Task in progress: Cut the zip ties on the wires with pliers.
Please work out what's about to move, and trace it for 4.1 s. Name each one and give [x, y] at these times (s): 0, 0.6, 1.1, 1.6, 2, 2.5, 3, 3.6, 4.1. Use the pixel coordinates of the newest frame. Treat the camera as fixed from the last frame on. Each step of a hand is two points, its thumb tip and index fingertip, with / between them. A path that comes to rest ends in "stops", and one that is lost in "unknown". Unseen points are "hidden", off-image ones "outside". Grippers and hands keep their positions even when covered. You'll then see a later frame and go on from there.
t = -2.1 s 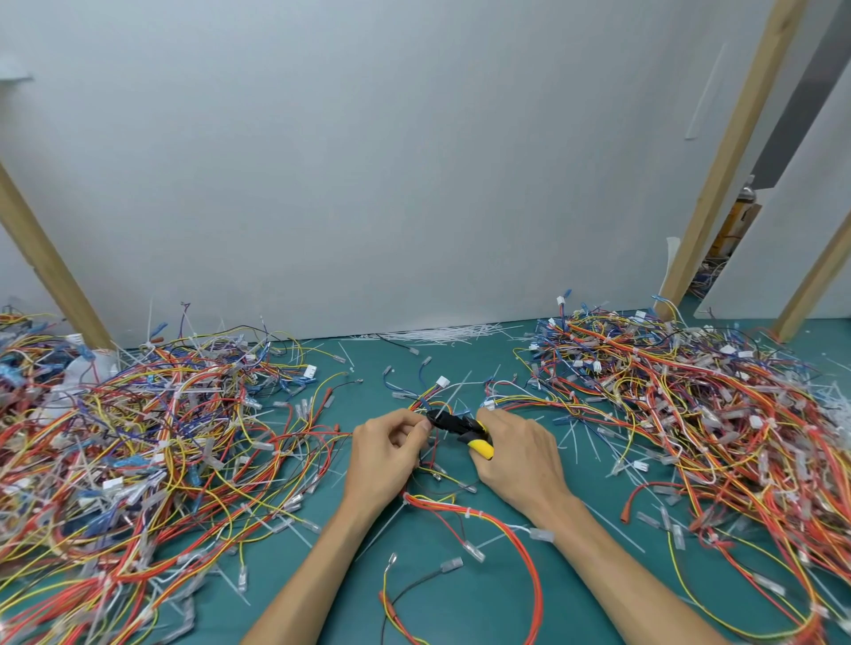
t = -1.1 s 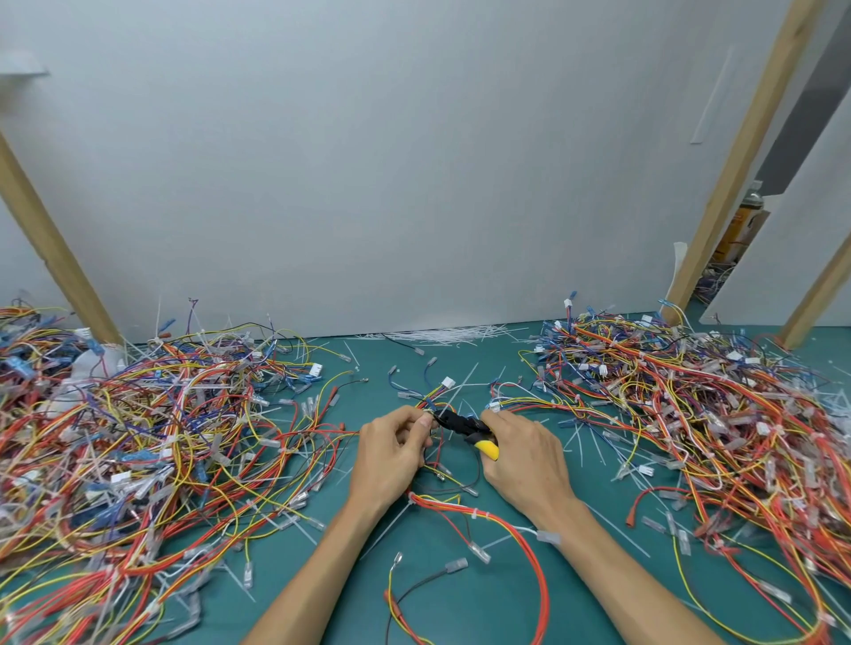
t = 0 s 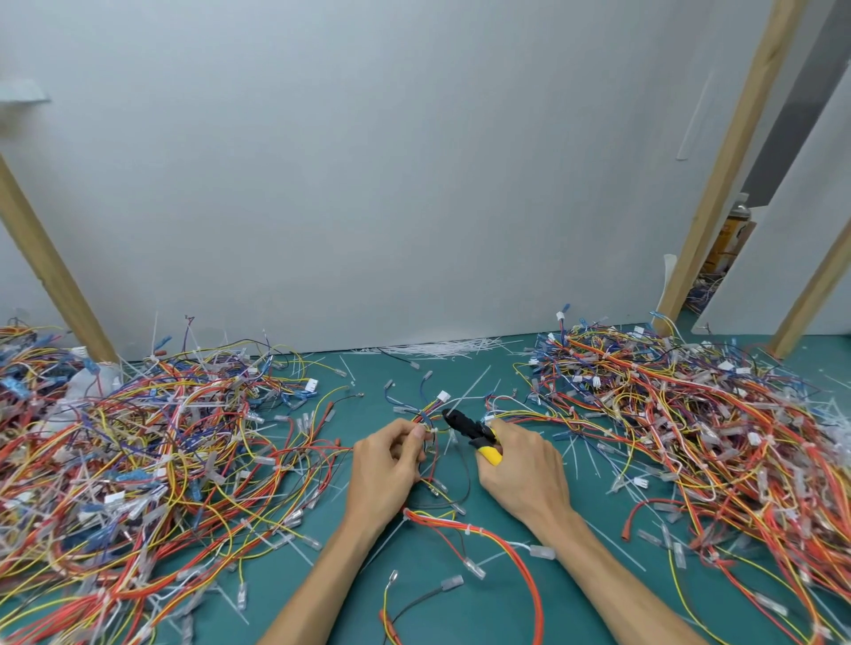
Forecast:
yellow and black pliers: [479, 438] [500, 434] [504, 436] [510, 464] [520, 459] stops
red and yellow wire harness: [449, 524] [445, 520] [433, 529] [390, 509] [408, 457] [424, 419] [445, 423] [462, 417] [494, 383]
left hand: [418, 427]/[427, 447] [391, 424]/[398, 431] [408, 436]/[401, 429] [381, 428]/[398, 425] [406, 366]/[412, 340] [416, 335]/[418, 311] [443, 349]/[442, 323] [417, 334]/[440, 314] [375, 329]/[386, 309]
right hand: [475, 447]/[495, 454] [485, 449]/[519, 410] [501, 443]/[507, 404] [495, 454]/[510, 425] [503, 396]/[495, 393] [433, 349]/[420, 320] [445, 353]/[435, 324] [441, 359]/[435, 328] [476, 341]/[450, 307]

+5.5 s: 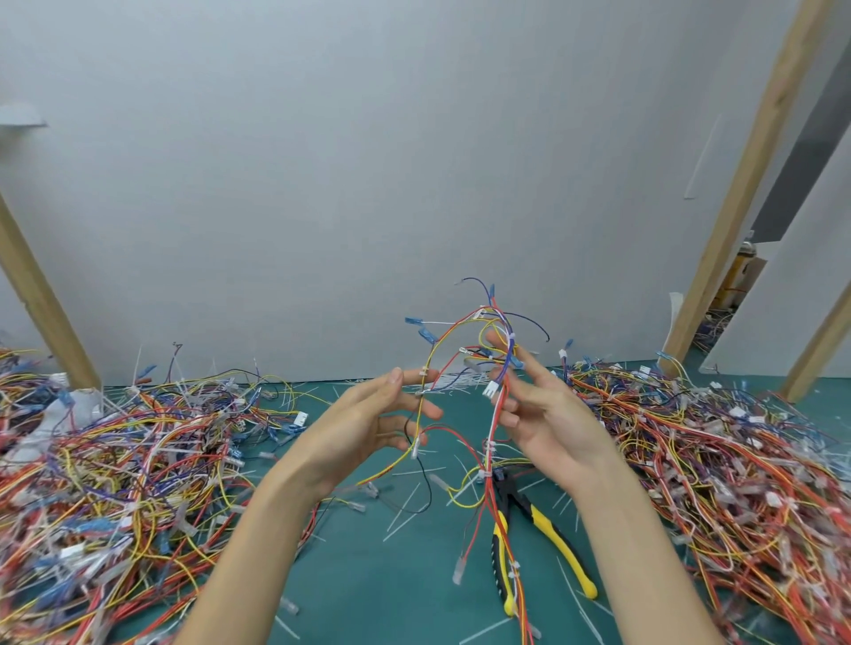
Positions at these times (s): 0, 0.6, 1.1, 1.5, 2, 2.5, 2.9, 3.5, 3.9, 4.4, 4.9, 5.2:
yellow and black pliers: [519, 508] [519, 508] [519, 508] [519, 508] [519, 508] [506, 520] [519, 516] [497, 487] [474, 500] [477, 514] [479, 523] [479, 523]
red and yellow wire harness: [492, 439] [478, 442] [449, 448] [448, 449] [444, 481] [445, 520] [440, 526] [429, 529] [425, 541] [426, 551] stops
left hand: [404, 372]/[440, 377] [423, 385]/[488, 435] [399, 372]/[474, 426] [428, 412]/[463, 426] [442, 462]/[446, 452] [438, 462]/[429, 464] [440, 474]/[436, 469] [436, 477]/[428, 475] [432, 477]/[424, 479] [441, 490]/[433, 489] [443, 493]/[435, 494] [443, 493]/[434, 497]
right hand: [495, 374]/[481, 335] [506, 366]/[521, 334] [500, 371]/[521, 337] [499, 371]/[519, 337] [492, 405]/[494, 388] [486, 543]/[546, 512] [522, 544]/[545, 521] [493, 501]/[500, 471] [477, 517]/[488, 474] [475, 526]/[487, 487] [473, 526]/[494, 519] [474, 525]/[494, 520]

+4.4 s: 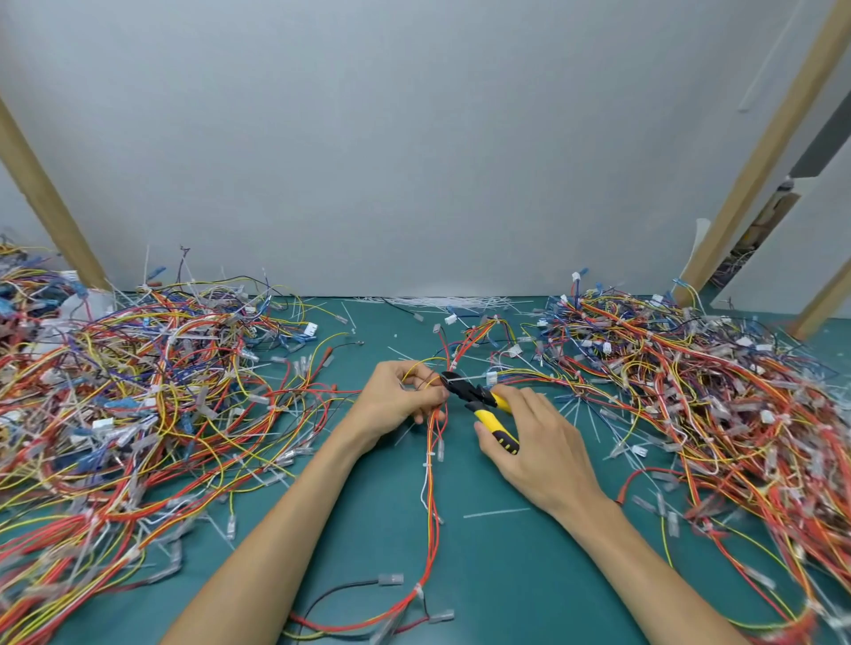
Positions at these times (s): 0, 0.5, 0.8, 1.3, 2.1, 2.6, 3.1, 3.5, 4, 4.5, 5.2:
yellow and black pliers: [484, 406] [486, 411] [486, 410] [507, 399] [521, 425] stops
red and yellow wire harness: [431, 446] [430, 446] [431, 443] [432, 443] [436, 441] [444, 390] [410, 364] [514, 393] [543, 385] [556, 394] [618, 334]
left hand: [448, 395]/[439, 393] [449, 396]/[441, 396] [450, 396]/[441, 399] [449, 395]/[441, 396] [445, 380]/[445, 366] [435, 313]/[437, 296] [423, 293]/[445, 253] [512, 415]/[524, 389] [487, 518]/[509, 511] [489, 526]/[532, 507] [537, 464]/[566, 432]
right hand: [479, 425]/[492, 394] [477, 425]/[496, 421] [477, 424]/[496, 423] [496, 411]/[515, 417] [526, 397]/[513, 395] [421, 426]/[431, 444] [476, 350]/[444, 372] [515, 307]/[482, 305] [539, 328]/[533, 269] [548, 325]/[547, 265] [623, 231]/[576, 177]

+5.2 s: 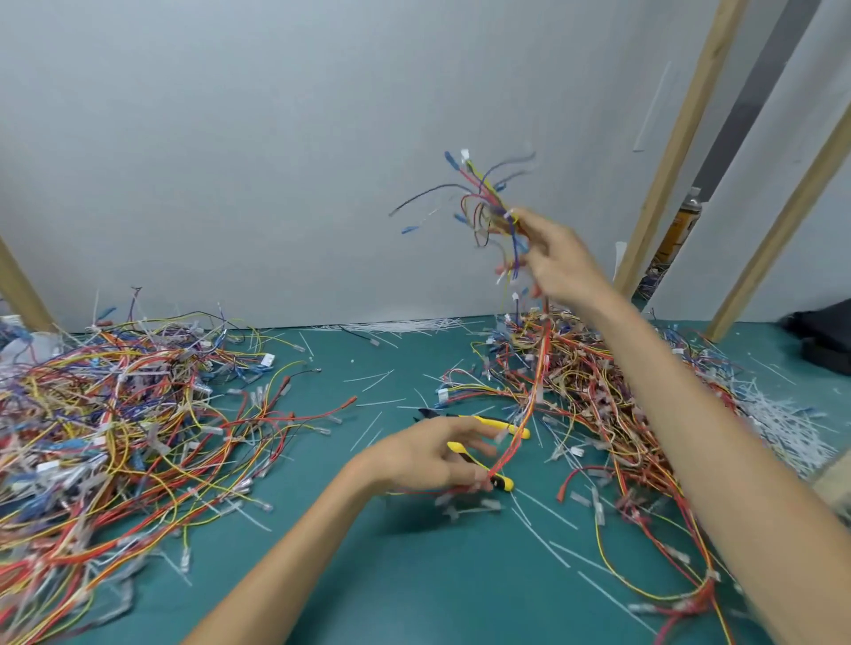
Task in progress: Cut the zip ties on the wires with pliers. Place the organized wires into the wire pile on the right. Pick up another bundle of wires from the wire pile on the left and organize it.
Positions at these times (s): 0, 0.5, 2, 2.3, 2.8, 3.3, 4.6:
red and yellow wire harness: [543, 346] [531, 261] hidden hidden hidden hidden hidden
red and yellow wire harness with long zip ties: hidden hidden hidden hidden [159, 373] [177, 334] [254, 402]
left hand: [478, 470]/[503, 438] [406, 412]/[419, 387] [353, 425]/[367, 420] [254, 336]/[257, 325] [179, 371]/[153, 391] [173, 266]/[173, 290] [256, 372]/[243, 373]
right hand: [539, 256]/[495, 212] [598, 288]/[553, 236] [375, 440]/[364, 393] [377, 437]/[361, 394] [374, 437]/[353, 402] [374, 440]/[355, 405] [378, 438]/[357, 409]

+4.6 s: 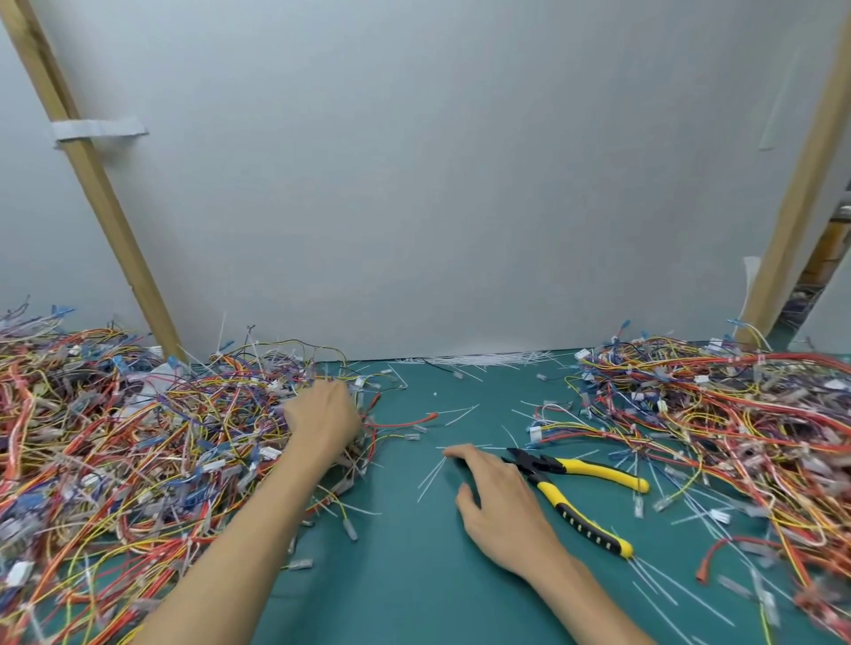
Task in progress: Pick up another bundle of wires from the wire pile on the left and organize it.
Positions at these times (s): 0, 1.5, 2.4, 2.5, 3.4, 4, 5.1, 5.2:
red and yellow wire harness with long zip ties: [339, 432] [479, 472] [494, 515] [491, 520] [507, 529] [514, 535] [527, 534] [529, 531]
left hand: [342, 402]/[329, 403] [408, 399]/[421, 404] [429, 403]/[409, 407] [443, 404]/[419, 409] [482, 399]/[471, 392] [475, 421]/[474, 419] [480, 404]/[480, 409] [463, 401]/[465, 400]
right hand: [463, 479]/[440, 444] [499, 416]/[478, 403] [493, 402]/[499, 413] [484, 409]/[488, 412] [507, 377]/[506, 398] [509, 384]/[509, 407] [536, 380]/[524, 400] [540, 380]/[535, 405]

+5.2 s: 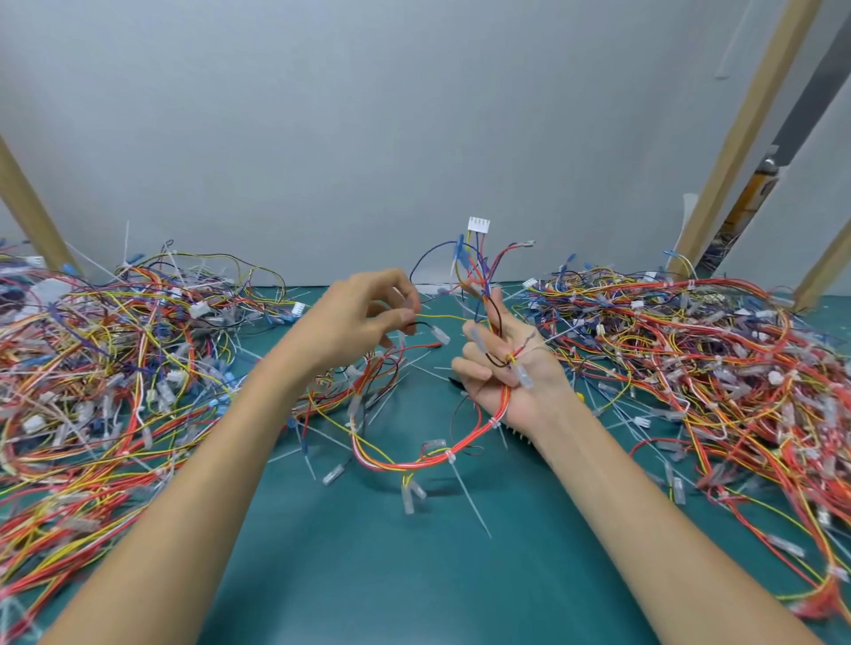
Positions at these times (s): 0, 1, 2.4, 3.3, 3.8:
red and yellow wire harness with long zip ties: [475, 436] [472, 436] [481, 428] [475, 399] [507, 403]
left hand: [413, 313]/[415, 312] [398, 300]/[384, 306] [410, 316]/[426, 296] [245, 339]/[240, 296] [201, 323]/[212, 296]
right hand: [493, 291]/[488, 312] [477, 296]/[467, 315] [503, 277]/[483, 287] [552, 261]/[538, 269] [576, 256]/[557, 254]

